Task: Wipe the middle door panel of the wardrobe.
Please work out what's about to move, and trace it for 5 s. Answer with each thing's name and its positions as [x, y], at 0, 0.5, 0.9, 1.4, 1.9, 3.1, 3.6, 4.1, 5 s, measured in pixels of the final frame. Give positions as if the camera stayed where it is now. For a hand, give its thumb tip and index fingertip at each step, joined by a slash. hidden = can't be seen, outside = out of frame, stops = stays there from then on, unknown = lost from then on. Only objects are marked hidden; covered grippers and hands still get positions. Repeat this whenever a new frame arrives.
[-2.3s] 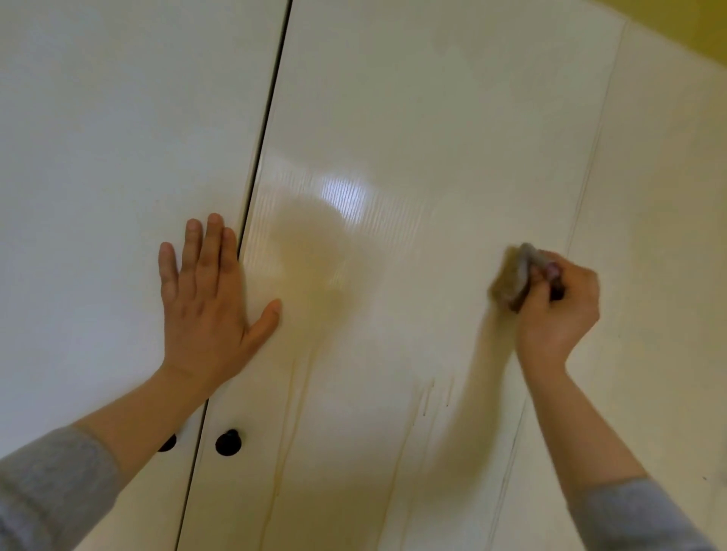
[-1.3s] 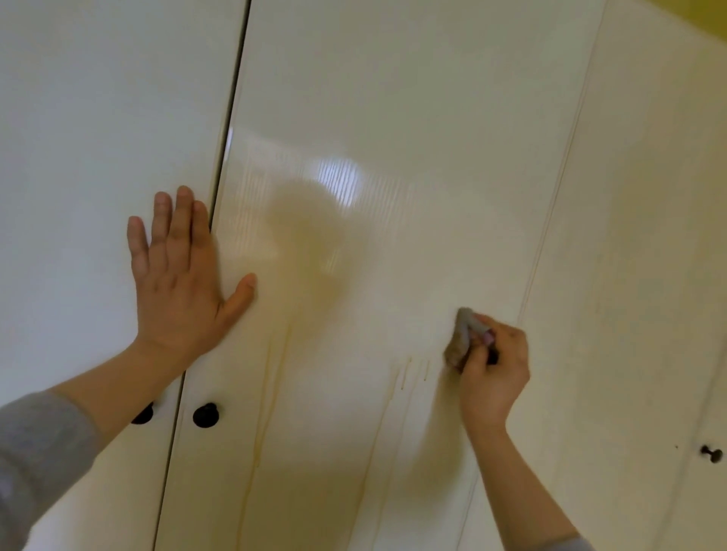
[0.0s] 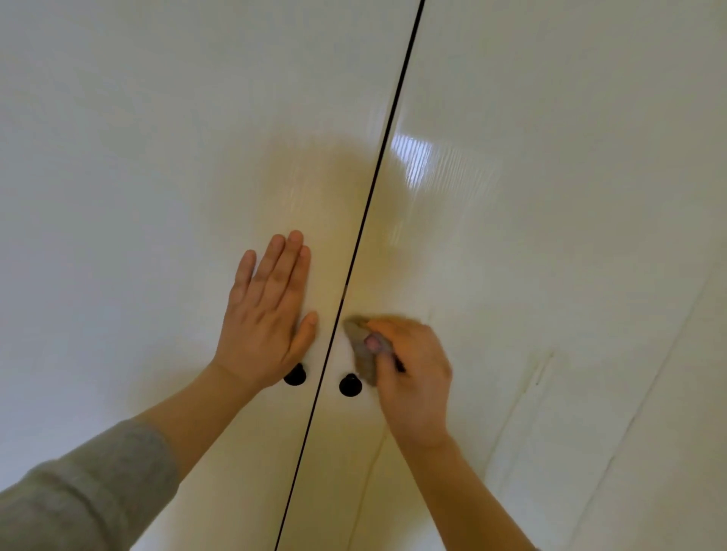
folded gray and purple cleaning cloth: [367, 349] [381, 380] [487, 304] [541, 310] [528, 375] [558, 412] [570, 442] [459, 455] [357, 421]
left hand: [312, 303]/[301, 244] [327, 305]/[298, 241] [363, 304]/[300, 244] [386, 301]/[305, 251] [386, 305]/[304, 253] [388, 304]/[305, 253] [390, 306]/[307, 252] [324, 385]/[283, 322] [264, 457]/[254, 339]
right hand: [385, 334]/[372, 327] [397, 364]/[383, 360] [507, 301]/[498, 292] [564, 310]/[559, 299] [552, 374]/[547, 362] [584, 421]/[583, 406] [587, 449]/[586, 429] [467, 441]/[471, 429] [372, 410]/[367, 397]

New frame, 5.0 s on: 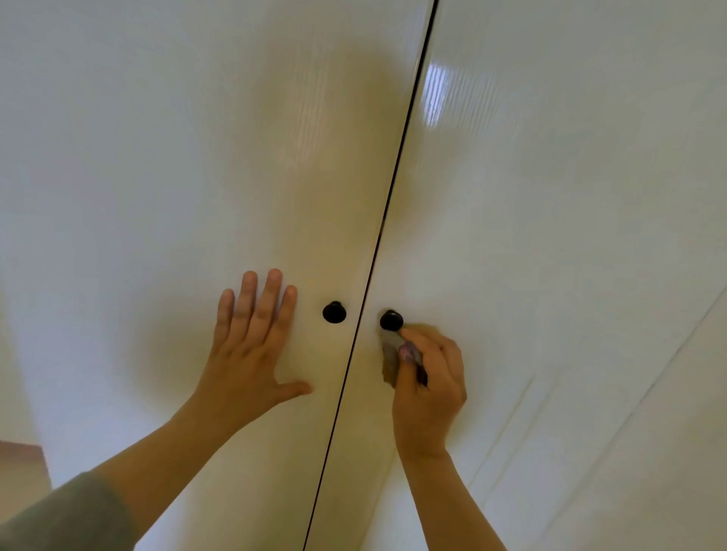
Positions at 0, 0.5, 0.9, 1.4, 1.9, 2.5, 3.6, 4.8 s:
folded gray and purple cleaning cloth: [398, 357] [370, 411] [427, 357] [510, 318] [496, 409] [502, 431] [593, 409] [445, 360]
left hand: [307, 393]/[287, 282] [308, 394]/[286, 280] [345, 411]/[305, 298] [396, 387]/[315, 309] [428, 379]/[314, 311] [427, 380]/[315, 310] [429, 378]/[318, 311] [327, 423]/[311, 339]
right hand: [412, 346]/[405, 334] [386, 398]/[374, 393] [444, 354]/[431, 344] [530, 313]/[524, 301] [515, 408]/[500, 390] [520, 426]/[503, 412] [611, 422]/[613, 402] [463, 362]/[452, 344]

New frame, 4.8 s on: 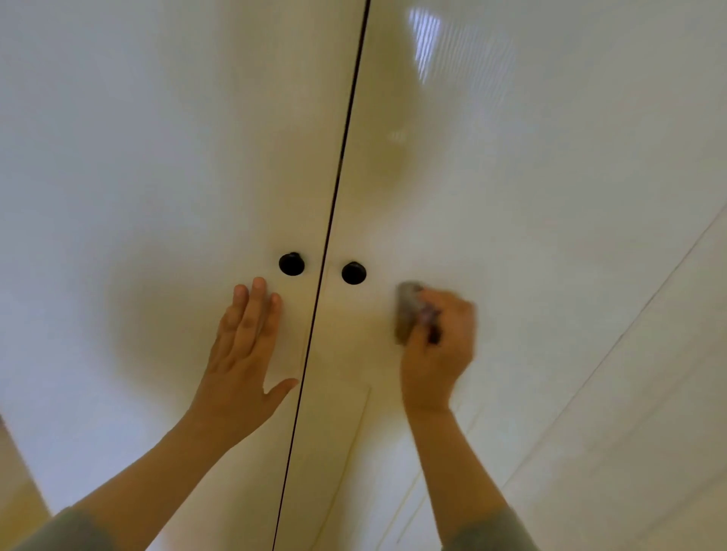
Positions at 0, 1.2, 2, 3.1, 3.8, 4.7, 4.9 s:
folded gray and purple cleaning cloth: [412, 312] [360, 455] [305, 416] [407, 362] [437, 378] [432, 455] [487, 405]
left hand: [294, 379]/[272, 293] [251, 431]/[241, 348] [250, 438]/[243, 351] [319, 423]/[248, 349] [371, 395]/[253, 353] [368, 388]/[251, 354] [367, 385]/[248, 356]
right hand: [431, 314]/[419, 295] [372, 438]/[372, 426] [318, 407]/[312, 408] [428, 362]/[416, 346] [459, 369]/[446, 363] [444, 449]/[432, 442] [505, 407]/[497, 389]

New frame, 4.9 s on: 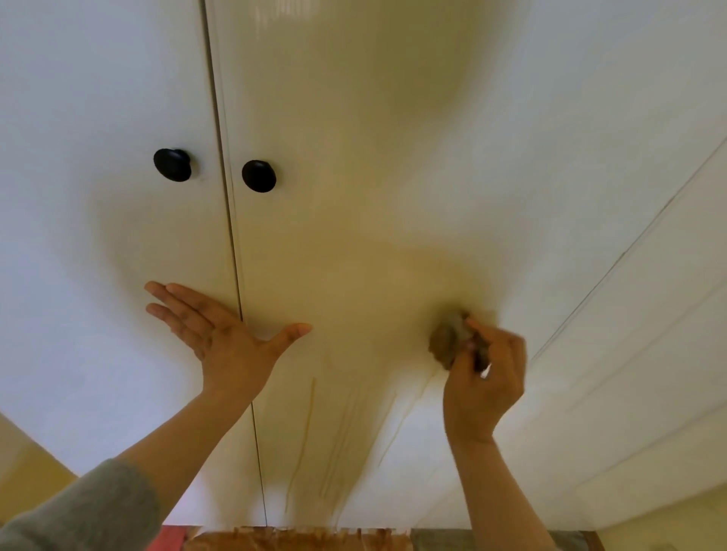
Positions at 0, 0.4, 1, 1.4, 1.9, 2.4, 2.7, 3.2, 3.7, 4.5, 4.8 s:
folded gray and purple cleaning cloth: [454, 340] [417, 390] [466, 395] [521, 361] [456, 435] [407, 508] [375, 477] [327, 445] [293, 395] [328, 360] [293, 428]
left hand: [313, 320]/[177, 290] [312, 318]/[176, 292] [309, 319]/[179, 292] [311, 321]/[177, 293] [284, 357]/[184, 308] [236, 484]/[190, 449] [235, 450]/[204, 404] [245, 399]/[228, 367] [234, 405]/[224, 374] [234, 400]/[221, 374] [232, 398]/[219, 372]
right hand: [475, 342]/[467, 322] [434, 399]/[438, 386] [490, 398]/[493, 396] [539, 364]/[544, 365] [473, 424]/[477, 423] [419, 488]/[421, 486] [386, 463]/[383, 455] [335, 435]/[327, 439] [301, 394]/[290, 387] [340, 360]/[326, 354] [300, 426]/[291, 418]

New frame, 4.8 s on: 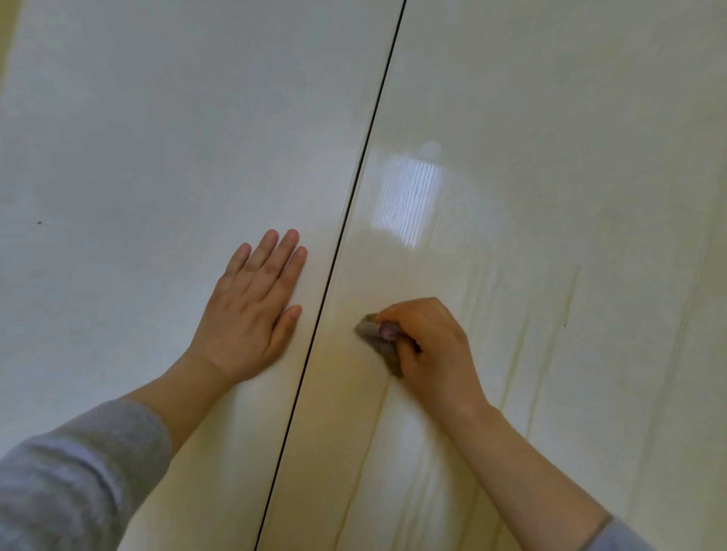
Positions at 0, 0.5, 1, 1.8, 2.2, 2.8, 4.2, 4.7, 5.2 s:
folded gray and purple cleaning cloth: [382, 341] [467, 288] [559, 226] [562, 321] [660, 294] [548, 411] [364, 394] [441, 354] [515, 330]
left hand: [295, 296]/[296, 244] [349, 299]/[306, 241] [350, 303]/[306, 241] [348, 303]/[303, 241] [347, 305]/[302, 243] [346, 317]/[305, 254] [275, 350]/[261, 291] [312, 352]/[285, 295] [320, 366]/[293, 306]
right hand: [397, 327]/[381, 324] [486, 286]/[472, 277] [586, 224]/[572, 208] [586, 319]/[573, 308] [689, 296]/[682, 280] [560, 395]/[558, 387] [386, 376]/[371, 372] [461, 355]/[445, 339] [537, 324]/[526, 313]

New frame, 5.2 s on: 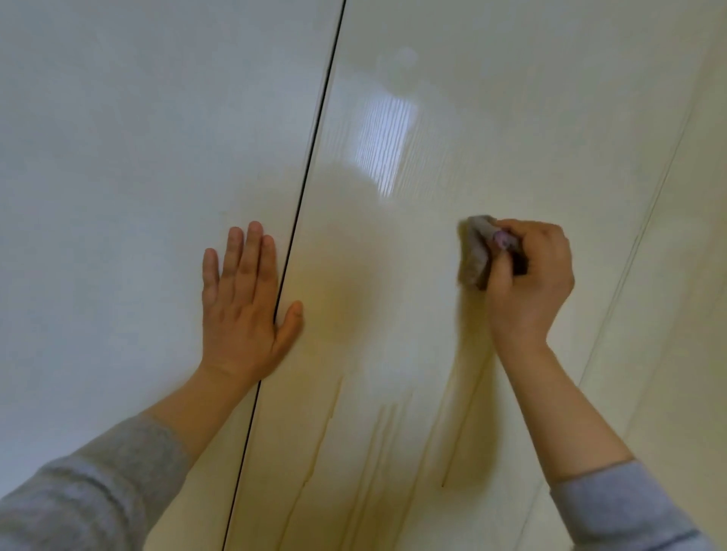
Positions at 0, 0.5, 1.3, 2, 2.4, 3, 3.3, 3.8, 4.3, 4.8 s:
folded gray and purple cleaning cloth: [483, 250] [441, 353] [534, 303] [566, 352] [462, 411] [330, 334] [259, 416] [294, 432] [352, 391] [431, 372]
left hand: [293, 292]/[261, 232] [298, 294]/[262, 232] [299, 294]/[262, 231] [302, 296]/[260, 233] [284, 342]/[252, 284] [223, 369]/[206, 309] [216, 373]/[204, 313] [227, 380]/[201, 313] [231, 379]/[198, 313] [271, 377]/[235, 313]
right hand: [504, 243]/[495, 233] [464, 348]/[452, 342] [558, 303]/[549, 293] [586, 361]/[578, 350] [478, 404]/[465, 393] [348, 324]/[336, 312] [267, 398]/[269, 396] [304, 408]/[300, 409] [374, 383]/[360, 371] [452, 369]/[443, 358]

